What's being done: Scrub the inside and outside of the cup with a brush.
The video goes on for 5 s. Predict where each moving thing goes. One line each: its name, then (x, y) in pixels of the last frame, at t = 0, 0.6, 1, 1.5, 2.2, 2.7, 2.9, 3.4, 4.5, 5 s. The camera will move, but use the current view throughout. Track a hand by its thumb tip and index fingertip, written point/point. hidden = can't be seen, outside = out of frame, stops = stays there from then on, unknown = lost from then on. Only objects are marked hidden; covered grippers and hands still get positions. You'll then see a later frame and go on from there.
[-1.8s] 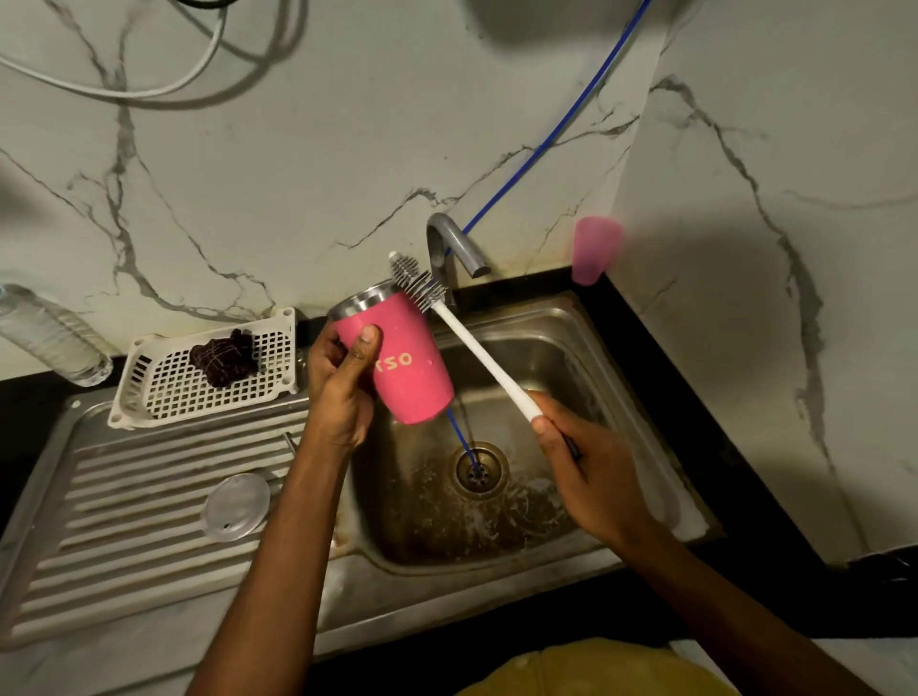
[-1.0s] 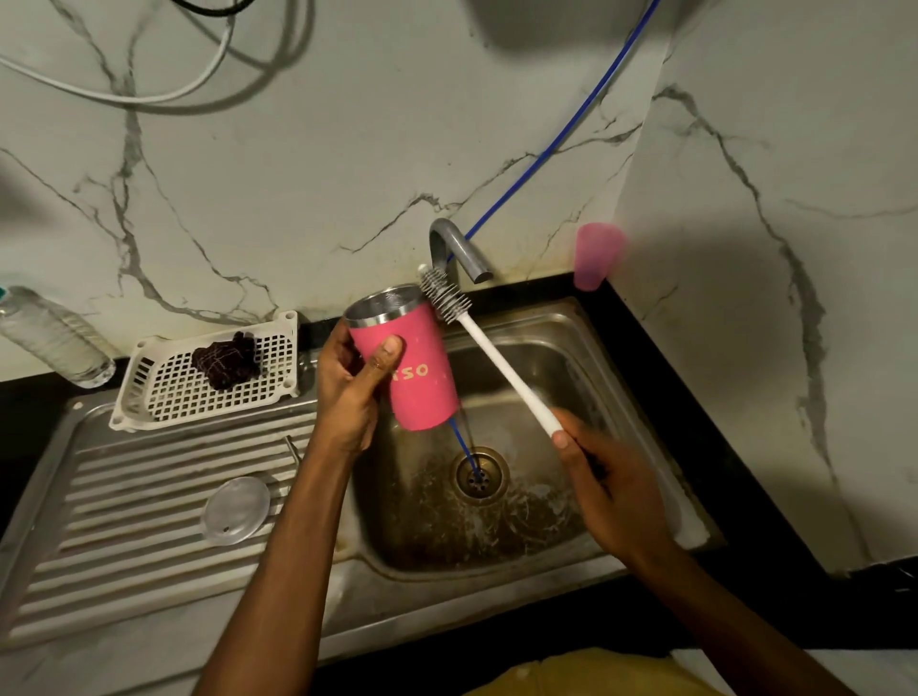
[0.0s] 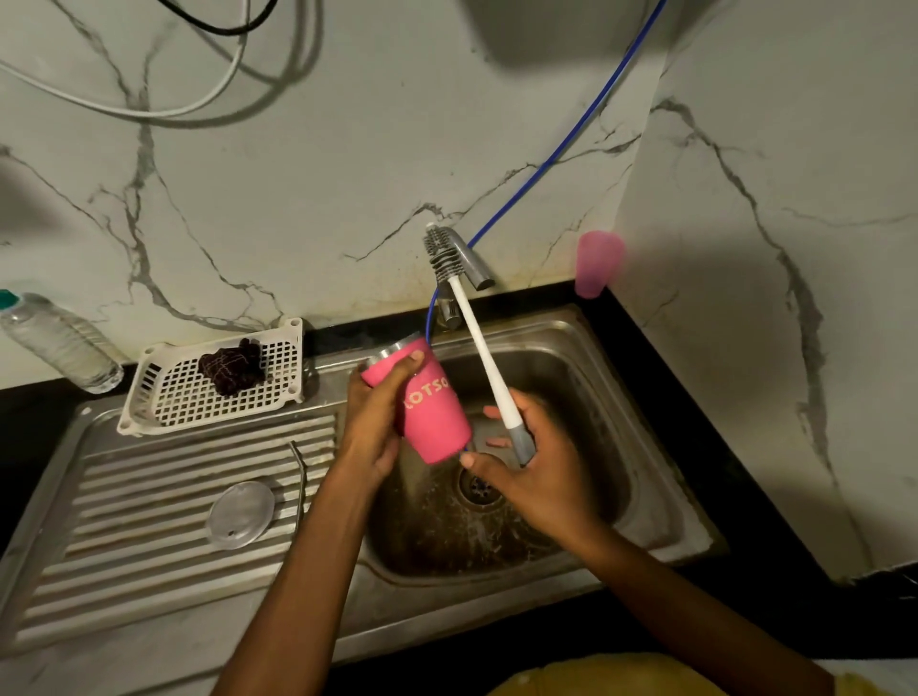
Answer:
pink bear-print tumbler: (420, 399) (421, 382) (387, 373) (392, 355) (393, 359) (389, 362) (393, 361) (402, 359) (393, 355) (392, 356)
white bottle brush with grey bristles: (483, 354) (475, 342) (451, 383) (440, 379) (453, 377) (471, 388) (474, 389) (480, 382) (455, 376) (458, 374)
left hand: (430, 361)/(399, 352) (442, 382)/(405, 356) (414, 362)/(355, 333) (426, 358)/(367, 330) (421, 380)/(363, 323) (401, 387)/(361, 328) (397, 389)/(365, 331) (396, 398)/(379, 329) (398, 387)/(360, 316) (421, 371)/(368, 316)
right hand: (463, 460)/(493, 391) (467, 408)/(485, 361) (495, 442)/(487, 401) (481, 435)/(472, 384) (497, 430)/(484, 376) (522, 450)/(508, 395) (523, 453)/(507, 396) (523, 442)/(507, 379) (499, 437)/(492, 371) (505, 444)/(498, 376)

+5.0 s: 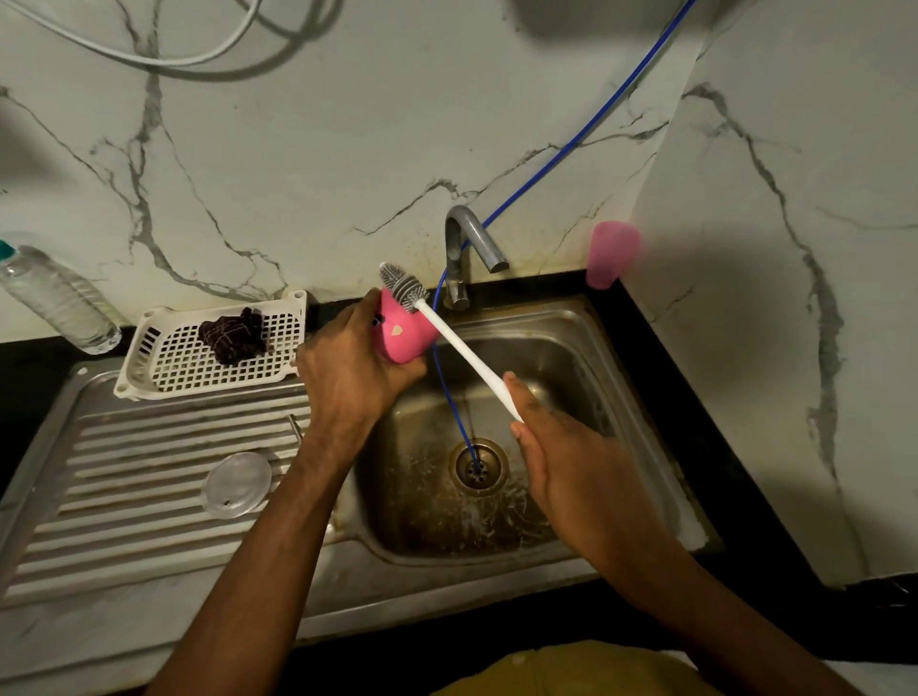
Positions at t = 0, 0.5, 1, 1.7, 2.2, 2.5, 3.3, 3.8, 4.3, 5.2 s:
pink bear-print tumbler: (402, 334) (388, 343) (391, 348) (381, 361) (376, 355) (404, 372) (375, 372) (384, 377) (413, 384) (412, 401)
white bottle brush with grey bristles: (470, 357) (460, 349) (469, 354) (476, 373) (476, 368) (467, 363) (476, 375) (527, 364) (524, 370) (521, 384)
left hand: (430, 352)/(379, 292) (428, 346)/(370, 288) (431, 345)/(383, 292) (415, 354)/(365, 316) (403, 347)/(367, 312) (418, 358)/(401, 329) (382, 357)/(368, 334) (387, 363)/(387, 339) (443, 425)/(395, 346) (435, 407)/(407, 375)
right hand: (515, 431)/(511, 362) (512, 420)/(506, 356) (528, 431)/(515, 366) (527, 431)/(516, 371) (533, 427)/(520, 370) (528, 424)/(514, 369) (546, 436)/(533, 378) (578, 430)/(575, 382) (571, 433)/(563, 386) (554, 460)/(550, 418)

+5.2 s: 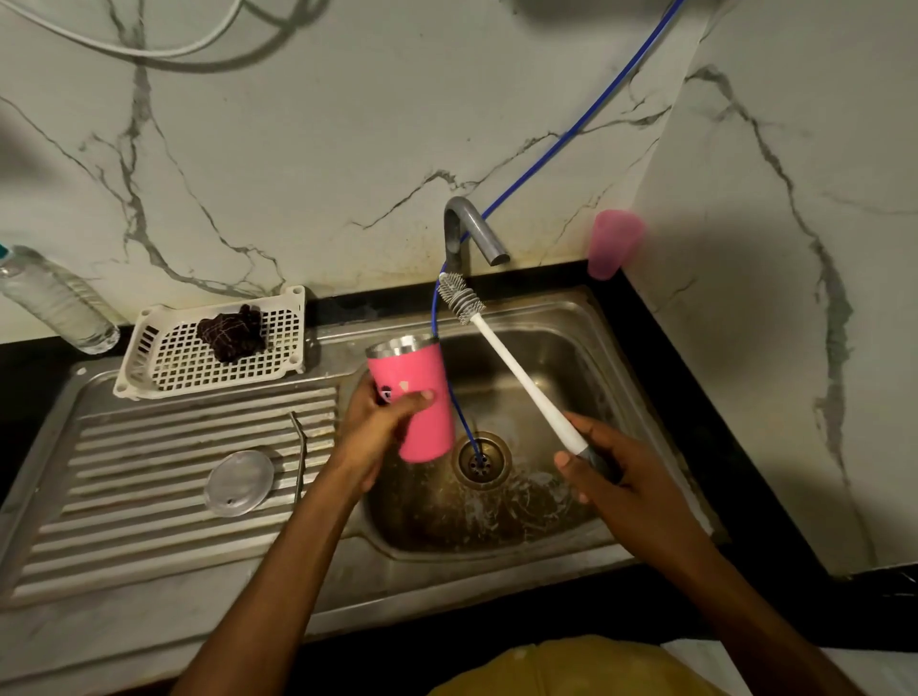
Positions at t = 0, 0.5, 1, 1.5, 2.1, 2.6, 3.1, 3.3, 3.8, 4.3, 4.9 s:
pink bear-print tumbler: (413, 397) (418, 379) (418, 386) (429, 379) (440, 382) (402, 355) (386, 377) (402, 374) (420, 376) (421, 365) (437, 359)
white bottle brush with grey bristles: (524, 379) (508, 394) (512, 414) (530, 384) (531, 386) (521, 435) (522, 414) (502, 415) (497, 405) (486, 398) (486, 383)
left hand: (436, 403)/(408, 371) (449, 413)/(393, 342) (442, 423)/(401, 353) (436, 422)/(406, 344) (437, 430)/(424, 347) (428, 387)/(384, 320) (423, 356)/(379, 337) (413, 347)/(404, 338) (384, 329)/(421, 333) (379, 324)/(409, 326) (398, 320)/(426, 320)
right hand: (558, 456)/(554, 413) (553, 465)/(541, 425) (568, 463)/(543, 424) (573, 433)/(554, 395) (577, 431)/(557, 400) (582, 497)/(557, 450) (569, 495)/(560, 457) (558, 491)/(537, 447) (545, 466)/(531, 426) (550, 467)/(537, 417) (544, 449)/(531, 401)

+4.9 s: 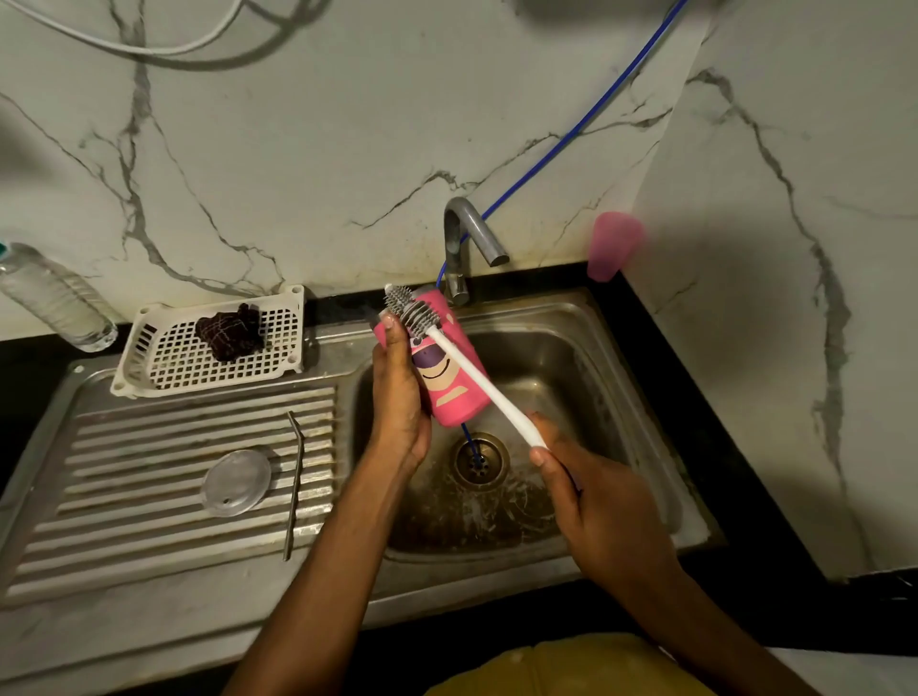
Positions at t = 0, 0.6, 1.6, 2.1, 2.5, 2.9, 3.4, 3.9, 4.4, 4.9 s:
pink bear-print tumbler: (436, 360) (420, 352) (411, 355) (408, 356) (408, 360) (421, 364) (437, 408) (463, 438) (485, 392) (420, 329)
white bottle brush with grey bristles: (485, 385) (501, 389) (499, 418) (498, 351) (516, 422) (543, 362) (556, 318) (526, 327) (563, 322) (487, 399)
left hand: (397, 320)/(425, 321) (369, 320)/(413, 316) (367, 307)/(409, 319) (382, 311)/(420, 328) (386, 313)/(422, 339) (412, 312)/(439, 339) (449, 373)/(444, 379) (472, 425)/(464, 386) (463, 436)/(448, 367) (409, 379)/(372, 317)
right hand: (542, 451)/(529, 403) (559, 466)/(544, 417) (561, 488)/(542, 433) (558, 403)/(543, 359) (592, 467)/(568, 420) (611, 407)/(597, 370) (537, 394)/(548, 361) (501, 396)/(511, 371) (538, 358)/(540, 355) (542, 458)/(530, 422)

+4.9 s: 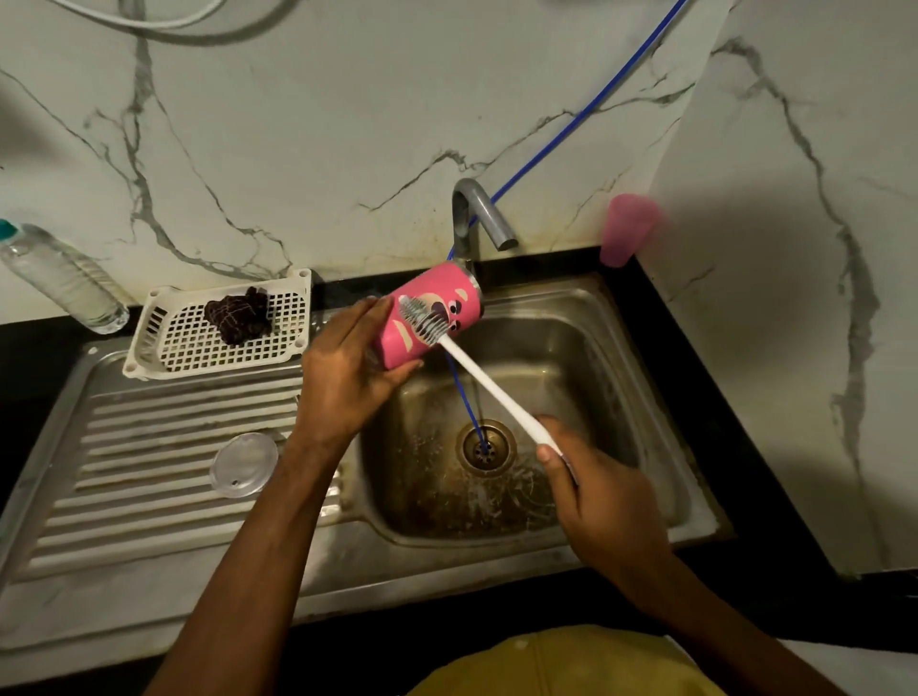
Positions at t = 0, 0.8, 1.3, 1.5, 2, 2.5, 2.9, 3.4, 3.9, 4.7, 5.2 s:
pink bear-print tumbler: (426, 314) (443, 316) (433, 310) (435, 314) (433, 304) (445, 298) (443, 302) (428, 300) (447, 298) (465, 302) (480, 313)
white bottle brush with grey bristles: (492, 387) (545, 350) (490, 378) (543, 347) (494, 389) (524, 368) (559, 355) (551, 380) (553, 355) (537, 398) (580, 378)
left hand: (414, 365)/(377, 302) (429, 367)/(406, 301) (428, 362)/(380, 293) (427, 368)/(385, 297) (432, 353)/(380, 300) (444, 346)/(389, 292) (434, 352)/(394, 286) (397, 341)/(396, 322) (416, 339)/(419, 315) (430, 345)/(431, 324) (450, 359)/(452, 339)
right hand: (548, 448)/(536, 411) (578, 398)/(573, 361) (537, 444)/(527, 397) (579, 399)/(574, 365) (542, 449)/(537, 401) (569, 426)/(561, 396) (595, 409)/(588, 377) (593, 440)/(580, 403) (598, 422)/(587, 390) (587, 470)/(571, 433) (626, 445)/(608, 416)

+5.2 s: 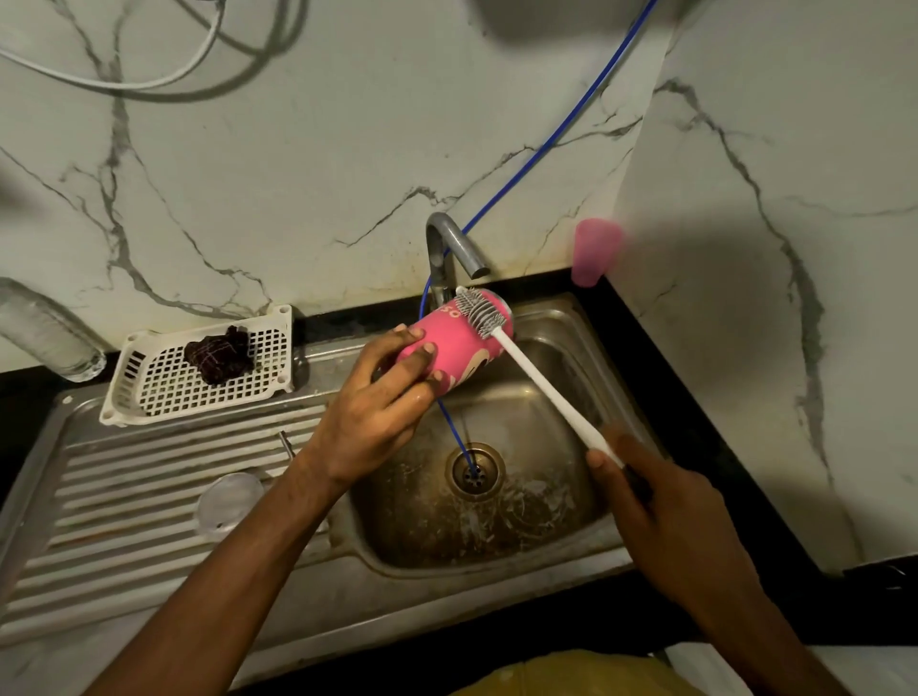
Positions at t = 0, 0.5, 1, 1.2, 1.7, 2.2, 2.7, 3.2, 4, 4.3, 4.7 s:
pink bear-print tumbler: (456, 340) (455, 346) (446, 344) (448, 348) (440, 329) (426, 321) (432, 326) (429, 324) (441, 329) (449, 340) (445, 337)
white bottle brush with grey bristles: (554, 396) (556, 396) (525, 410) (541, 388) (509, 405) (504, 425) (554, 383) (518, 398) (513, 403) (552, 374) (500, 421)
left hand: (430, 386)/(430, 367) (428, 389)/(431, 374) (419, 384)/(416, 377) (420, 386)/(420, 372) (435, 374)/(393, 341) (427, 359)/(378, 325) (442, 361)/(381, 327) (431, 353)/(374, 327) (417, 339)/(392, 319) (430, 347)/(401, 325) (398, 347)/(396, 342)
right hand: (601, 458)/(583, 431) (609, 455)/(592, 421) (588, 473)/(568, 442) (603, 440)/(583, 418) (569, 469)/(553, 435) (561, 482)/(545, 455) (592, 441)/(582, 421) (576, 453)/(561, 432) (565, 457)/(551, 436) (587, 436)/(578, 415) (551, 479)/(538, 453)

